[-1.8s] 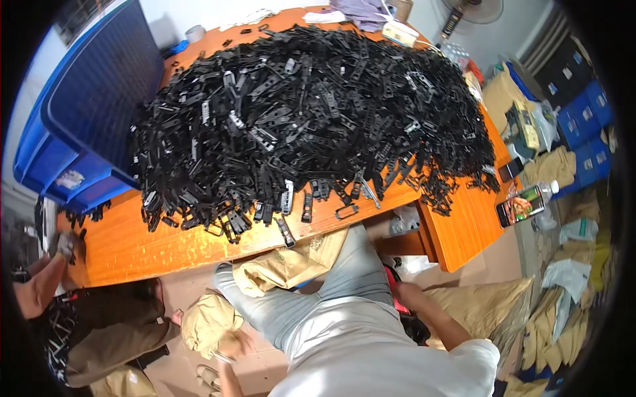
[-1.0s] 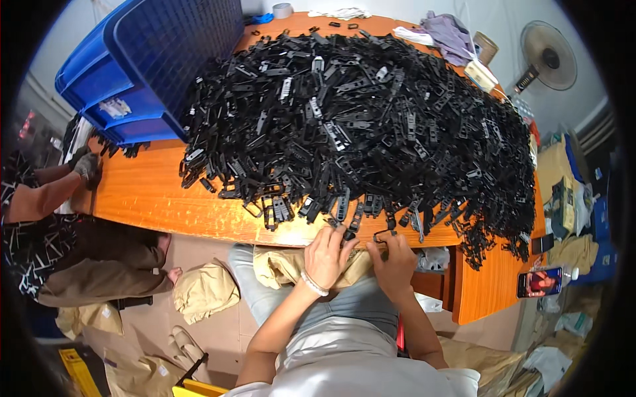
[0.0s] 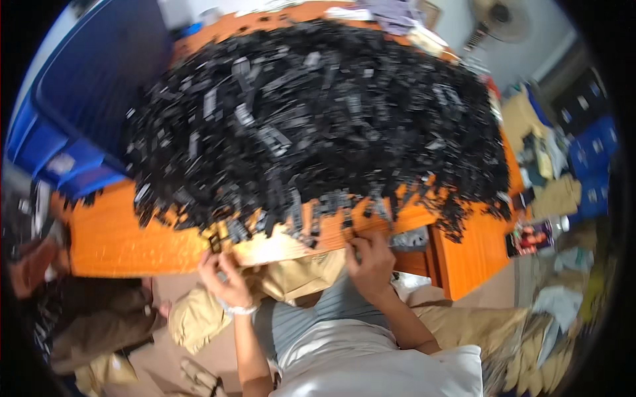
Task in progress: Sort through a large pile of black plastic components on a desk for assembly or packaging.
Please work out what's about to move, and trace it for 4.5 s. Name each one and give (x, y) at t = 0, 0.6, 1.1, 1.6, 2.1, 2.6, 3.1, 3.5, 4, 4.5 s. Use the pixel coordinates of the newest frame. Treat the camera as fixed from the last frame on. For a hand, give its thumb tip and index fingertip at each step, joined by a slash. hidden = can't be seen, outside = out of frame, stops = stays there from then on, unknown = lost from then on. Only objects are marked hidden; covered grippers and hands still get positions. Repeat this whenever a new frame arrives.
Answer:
black rectangular plastic frame: (355, 244) (334, 225) (355, 234) (359, 236) (348, 228) stops
black plastic buckle housing: (216, 244) (210, 257) (236, 252) (309, 258) (318, 276) (353, 278) (362, 278) (356, 279) (370, 267) (363, 266)
small black plastic clip: hidden hidden hidden hidden hidden hidden (469, 241) (480, 232) (420, 253) hidden
left hand: (221, 255)/(217, 255) (216, 258)/(201, 255) (245, 257)/(233, 240) (309, 269)/(304, 247) (318, 285)/(316, 267) (349, 288)/(355, 270) (358, 287)/(363, 268) (353, 287)/(356, 268) (366, 278)/(370, 256) (358, 278)/(358, 255)
right hand: (350, 245)/(355, 241) (344, 245)/(349, 241) (360, 245)/(360, 233) (364, 247)/(364, 239) (377, 250)/(382, 241) (444, 238)/(452, 230) (462, 242)/(474, 231) (476, 236)/(486, 225) (431, 245)/(425, 244) (375, 268)/(375, 252)

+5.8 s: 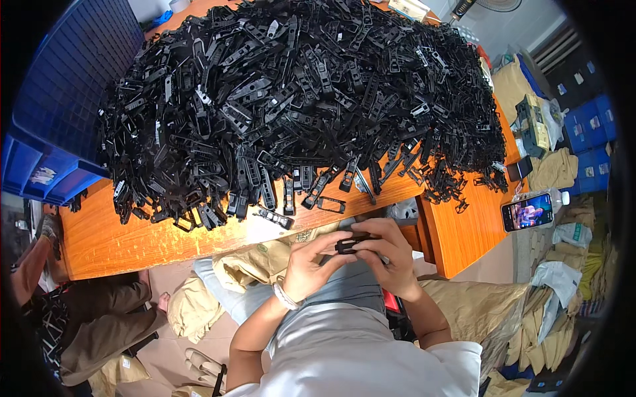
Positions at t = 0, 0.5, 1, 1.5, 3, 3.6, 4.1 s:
black plastic buckle housing: (354, 244) (391, 236) (331, 237) (330, 238) (355, 239) (346, 216) (341, 227)
black slotted plastic strip: (316, 191) (316, 191) (325, 184) (304, 226) hidden hidden hidden
black plastic lever cover: hidden hidden hidden (348, 175) (347, 174) (322, 173) (325, 206)
left hand: (349, 258)/(348, 233) (328, 221)/(331, 211) (309, 209)/(306, 204) (284, 226)/(287, 222) (350, 207)/(354, 196) (324, 172)/(325, 167) (317, 208)/(327, 204)
right hand: (359, 254)/(359, 243) (401, 229)/(393, 231) (340, 237)/(340, 232) (342, 240)/(340, 239) (367, 241)/(363, 234) (358, 223)/(357, 212) (354, 228)/(351, 215)

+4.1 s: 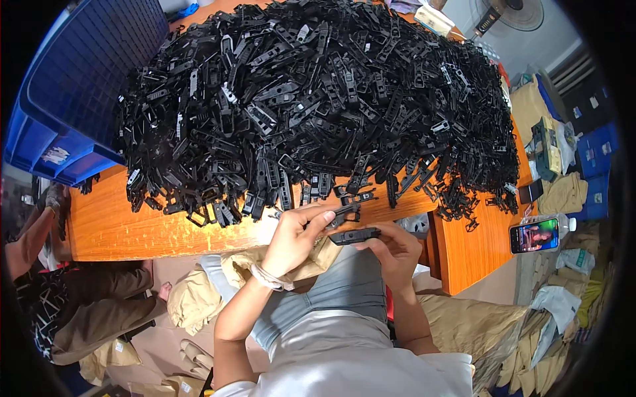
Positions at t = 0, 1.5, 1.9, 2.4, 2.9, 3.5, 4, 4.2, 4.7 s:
black rectangular plastic frame: (348, 215) (348, 215) (352, 220) (339, 214) (325, 240) (331, 225) (336, 213) stops
black plastic buckle housing: hidden (205, 215) (205, 215) (204, 215) (274, 245) (296, 260) (310, 253) (331, 254) (356, 248)
small black plastic clip: hidden hidden hidden hidden hidden hidden (472, 223) (472, 223) (476, 205)
left hand: (332, 216)/(342, 212) (295, 251)/(294, 246) (220, 233)/(216, 229) (211, 225)/(207, 224) (281, 255)/(272, 233) (285, 246)/(307, 240) (301, 259)/(306, 240) (320, 259)/(325, 240) (342, 249)/(351, 235)
right hand: (367, 238)/(366, 225) (348, 239)/(347, 232) (362, 224)/(362, 218) (355, 223)/(355, 219) (341, 245)/(339, 239) (337, 251)/(324, 247) (381, 227)/(381, 222) (444, 228)/(447, 225) (476, 209)/(477, 202)

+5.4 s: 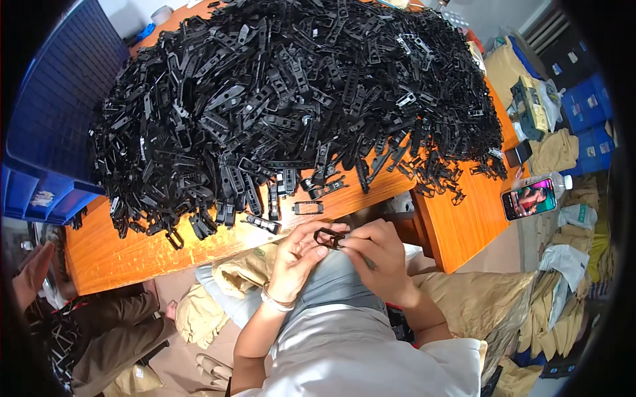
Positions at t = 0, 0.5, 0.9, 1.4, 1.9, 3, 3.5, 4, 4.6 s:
black plastic buckle housing: (329, 238) (321, 243) (348, 224) (353, 204) (331, 212) (309, 227) (313, 228) (310, 242) (294, 257)
black slotted plastic strip: hidden (309, 187) (309, 187) (308, 179) (321, 207) hidden hidden hidden hidden
black plastic lever cover: hidden hidden hidden hidden hidden (292, 180) (264, 219) (302, 225) (302, 249)
left hand: (325, 250)/(328, 223) (322, 254)/(322, 229) (308, 223)/(307, 212) (314, 180)/(306, 179) (313, 210)/(320, 210) (285, 176)/(281, 168) (263, 221)/(261, 205) (298, 260)/(297, 223) (301, 271)/(296, 240)
right hand: (351, 245)/(352, 238) (330, 260)/(328, 249) (360, 231)/(356, 225) (365, 211)/(359, 205) (348, 221)/(346, 214) (329, 227)/(326, 223) (334, 226)/(329, 221) (334, 242)/(331, 232) (319, 260)/(315, 234)

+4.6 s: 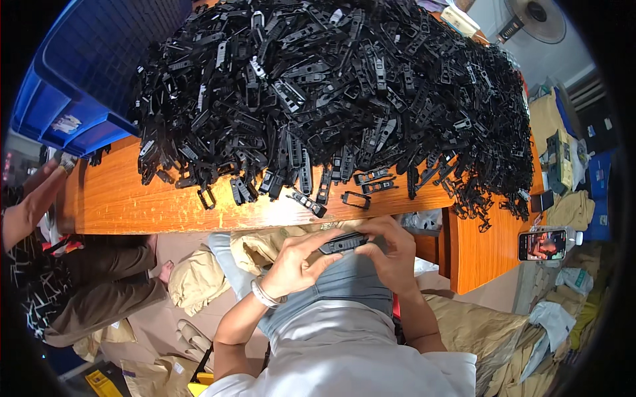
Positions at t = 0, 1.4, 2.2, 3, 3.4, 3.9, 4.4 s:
black plastic buckle housing: (206, 198) (250, 217) (364, 246) (368, 246) (396, 231) (393, 218) (395, 220)
black slotted plastic strip: (379, 186) (379, 186) (379, 186) (379, 186) (379, 186) (386, 185) (383, 202)
small black plastic clip: hidden (460, 215) (369, 243) hidden hidden hidden hidden
left hand: (337, 259)/(340, 227) (264, 222)/(246, 189) (358, 259)/(365, 234) (365, 260)/(368, 237) (358, 226)/(360, 211) (373, 195)/(369, 190) (367, 194)/(368, 194)
right hand: (356, 253)/(359, 226) (459, 220)/(467, 211) (377, 246)/(378, 240) (378, 249)/(376, 238) (395, 245)/(398, 232) (397, 227)/(398, 222) (403, 226)/(402, 221)

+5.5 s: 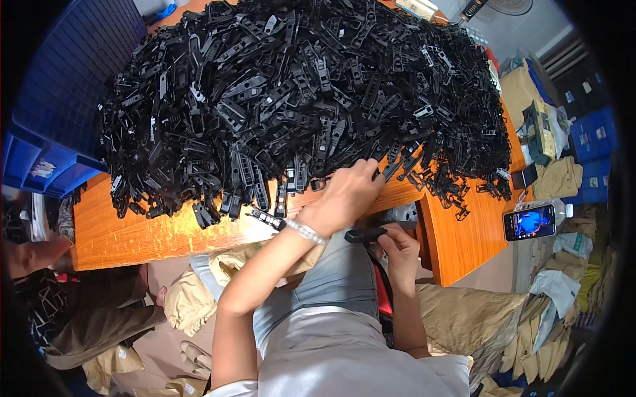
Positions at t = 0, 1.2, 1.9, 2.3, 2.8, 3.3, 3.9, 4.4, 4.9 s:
black plastic buckle housing: (365, 235) (341, 238) (313, 254) hidden hidden hidden hidden hidden hidden
black plastic buckle housing: hidden (201, 215) (201, 215) (203, 214) (190, 227) (318, 240) (343, 246) (346, 255) (320, 239)
black plastic lever cover: (376, 173) (341, 223) hidden hidden hidden hidden hidden hidden hidden
black slotted plastic strip: (266, 218) (266, 218) (266, 218) (266, 218) (266, 218) (266, 218) (266, 218) (266, 218) (244, 227)
small black plastic clip: hidden hidden hidden hidden hidden (450, 207) (349, 241) hidden hidden
left hand: (369, 188)/(379, 176) (338, 249)/(338, 213) (282, 257)/(280, 253) (206, 221)/(205, 225) (192, 228)/(176, 213) (316, 250)/(311, 224) (337, 258)/(336, 236) (334, 264)/(333, 243) (267, 232)/(259, 233)
right hand: (379, 237)/(376, 232) (354, 239)/(359, 219) (327, 261)/(321, 251) (322, 256)/(317, 253) (425, 227)/(426, 225) (448, 215)/(455, 210) (356, 257)/(352, 246) (353, 264)/(351, 251) (333, 249)/(331, 242)

